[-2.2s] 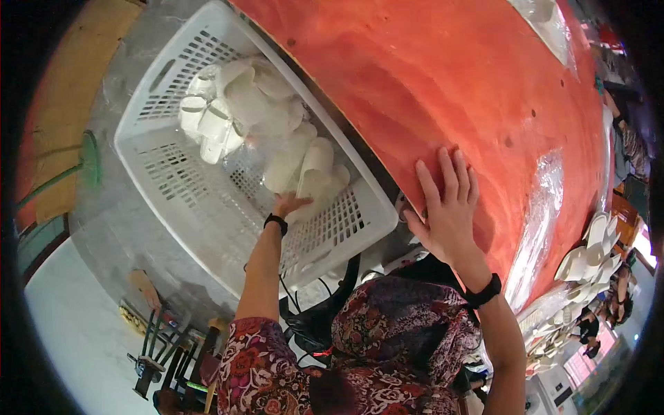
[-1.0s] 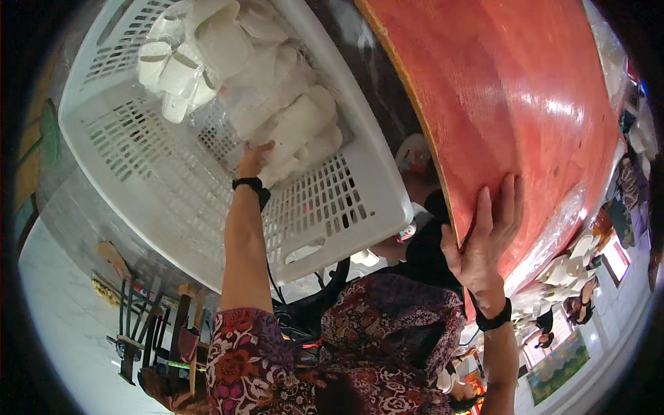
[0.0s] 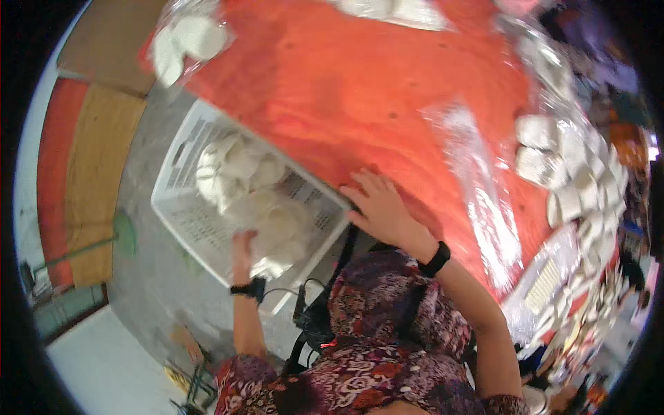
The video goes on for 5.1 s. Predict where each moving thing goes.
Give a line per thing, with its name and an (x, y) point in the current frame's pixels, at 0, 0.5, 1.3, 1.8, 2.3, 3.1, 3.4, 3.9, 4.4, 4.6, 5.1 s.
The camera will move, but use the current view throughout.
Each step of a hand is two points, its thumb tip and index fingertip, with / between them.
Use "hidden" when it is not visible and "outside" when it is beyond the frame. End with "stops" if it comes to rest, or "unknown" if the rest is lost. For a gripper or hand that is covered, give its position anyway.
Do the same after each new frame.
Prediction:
bunch of white slippers in plastic bags: (272, 230) (217, 203) (571, 254) (517, 227) (536, 229) stops
stack of clear plastic bags: (477, 192) (477, 192) (477, 192) (477, 192) (477, 192) (439, 186) (441, 181) (438, 168) stops
left hand: (253, 241)/(256, 234) (165, 235)/(159, 203) (561, 233)/(580, 197) (523, 188)/(527, 164) (378, 205)/(379, 181) (443, 237)/(458, 212) (447, 235)/(459, 207) (269, 171)/(266, 162) (279, 207)/(268, 207) (258, 206)/(253, 210) (235, 179)/(241, 176)
right hand: (356, 216)/(346, 181) (460, 220)/(480, 200) (464, 279)/(472, 268) (461, 276)/(467, 263) (441, 259)/(457, 236) (468, 240)/(473, 224) (455, 286)/(459, 263) (347, 159)/(344, 130) (358, 165)/(362, 134) (351, 168)/(357, 137) (350, 170)/(356, 137)

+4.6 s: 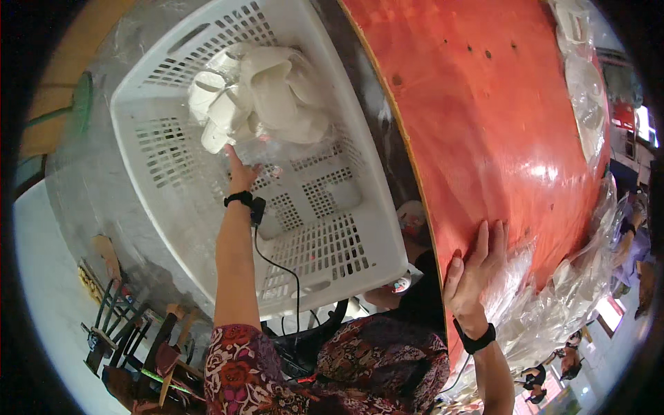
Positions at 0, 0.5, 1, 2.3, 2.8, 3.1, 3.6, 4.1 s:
bunch of white slippers in plastic bags: (256, 96) (226, 93) (239, 93) (481, 295) (574, 296) (552, 232) (541, 219) (560, 202)
stack of clear plastic bags: (508, 282) (508, 282) (508, 282) (474, 304) (456, 299) stops
left hand: (227, 152)/(216, 149) (217, 108)/(226, 104) (241, 135)/(236, 131) outside (586, 344)/(608, 326) (576, 254)/(571, 230) (537, 252)/(532, 201) (324, 177)/(316, 142)
right hand: (453, 258)/(480, 223) (454, 261)/(483, 226) (450, 254)/(480, 221) (462, 368)/(479, 361) (471, 344)/(495, 341) (473, 340)/(495, 336) (482, 336)/(501, 331) (484, 403)/(503, 393)

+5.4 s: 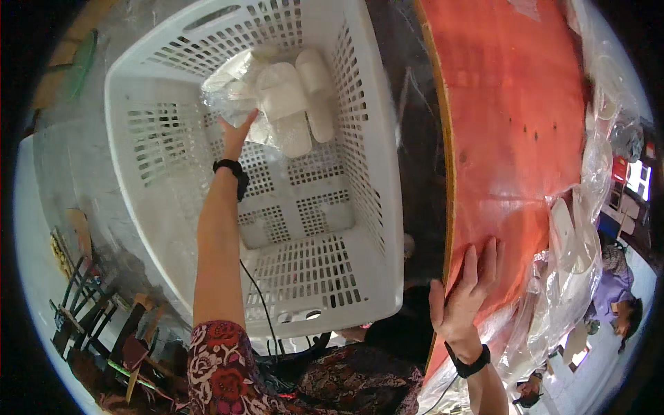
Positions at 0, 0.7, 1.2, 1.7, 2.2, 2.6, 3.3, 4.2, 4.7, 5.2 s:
pair of white slippers: (282, 102) (289, 103) (295, 117) (321, 223) (292, 298) outside (536, 406) (493, 378) stops
clear plastic bag: (265, 99) (268, 102) (271, 116) (280, 188) (210, 223) hidden (544, 400) (496, 374) stops
left hand: (258, 113)/(221, 117) (269, 114)/(258, 122) (273, 131)/(268, 138) (272, 191)/(268, 197) (165, 243)/(161, 223) unknown
right hand: (439, 280)/(472, 245) (439, 282)/(476, 246) (435, 273)/(467, 239) (431, 260)/(462, 226) (429, 399)/(441, 392) outside outside outside/(372, 413) outside (347, 386)/(353, 384)

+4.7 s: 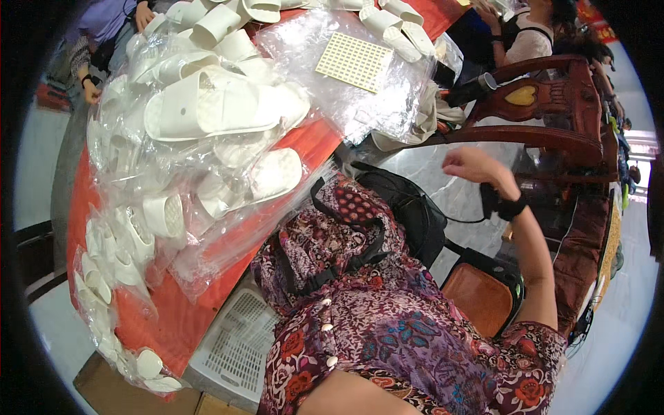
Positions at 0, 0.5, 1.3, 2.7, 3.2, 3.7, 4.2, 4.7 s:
pair of white slippers: (216, 106) (216, 106) (216, 106) (216, 106) (216, 106) (216, 106) (192, 143) (209, 191)
clear plastic bag: (199, 122) (199, 122) (199, 122) (199, 122) (199, 122) (199, 122) (193, 155) (202, 192)
black backpack: (407, 213) (414, 210) (395, 190) (357, 269) (357, 269) (357, 269) (357, 269) hidden
left hand: (274, 337)/(281, 332) (293, 348)/(300, 343) (292, 387)/(300, 384) (338, 327)/(338, 321) (260, 276)/(265, 273) (197, 180)/(198, 171) (195, 195)/(197, 193) (224, 242)/(215, 232)
right hand: (445, 171)/(446, 168) (398, 189)/(401, 175) (420, 185)/(429, 185) (417, 198)/(423, 191) (278, 172)/(263, 160) (249, 140)/(224, 108) (248, 188)/(222, 153) (268, 239)/(244, 213)

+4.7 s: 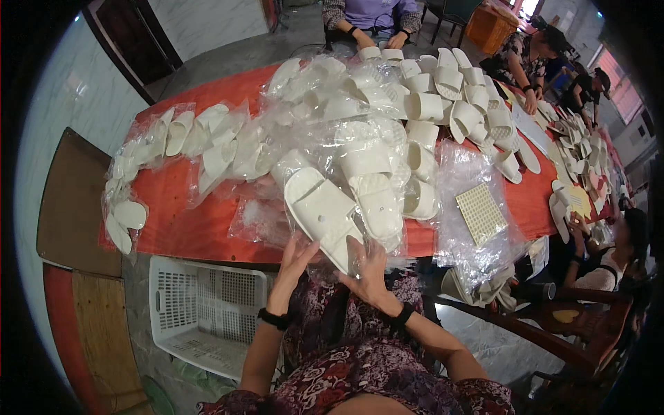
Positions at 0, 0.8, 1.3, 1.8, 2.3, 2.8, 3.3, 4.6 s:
pair of white slippers: (344, 202) (345, 207) (345, 204) (358, 227) (367, 231) (353, 212) (354, 231) (405, 187)
clear plastic bag: (340, 197) (338, 202) (337, 198) (344, 209) (348, 204) (328, 192) (295, 173) (305, 229)
left hand: (315, 241)/(311, 229) (301, 194)/(300, 192) (288, 181)/(297, 186) (294, 157)/(297, 154) (308, 152)/(312, 150) (272, 156)/(276, 151) (260, 141)/(260, 128) (282, 201)/(286, 193)
right hand: (341, 273)/(352, 240) (356, 208)/(353, 180) (355, 224)/(357, 209) (366, 243)/(362, 228) (369, 249)/(365, 235) (362, 225)/(358, 204) (356, 260)/(355, 238) (384, 191)/(379, 180)

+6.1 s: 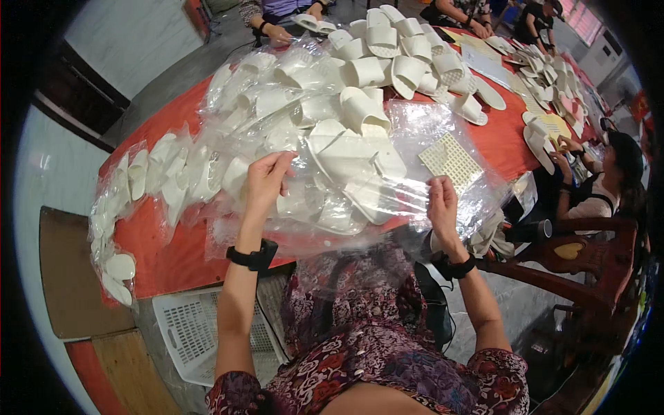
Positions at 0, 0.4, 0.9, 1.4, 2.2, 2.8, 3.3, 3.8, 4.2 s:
clear plastic bag: (358, 223) (369, 222) (437, 220) (445, 187) (443, 184) (439, 181) (438, 176) stops
left hand: (288, 154)/(294, 154) (303, 161)/(309, 161) (378, 168)/(370, 146) (428, 221)/(429, 191) (436, 251)/(443, 222) (426, 243)/(440, 214) (421, 241)/(427, 203) (426, 233)/(432, 206) (435, 229)/(437, 206)
right hand: (436, 180)/(427, 186) (437, 170)/(431, 178) (485, 157)/(480, 164) (479, 144)/(479, 150) (464, 138)/(465, 138) (463, 140)/(468, 140) (469, 138)/(473, 141) (472, 130)/(477, 132) (472, 147)/(469, 147)

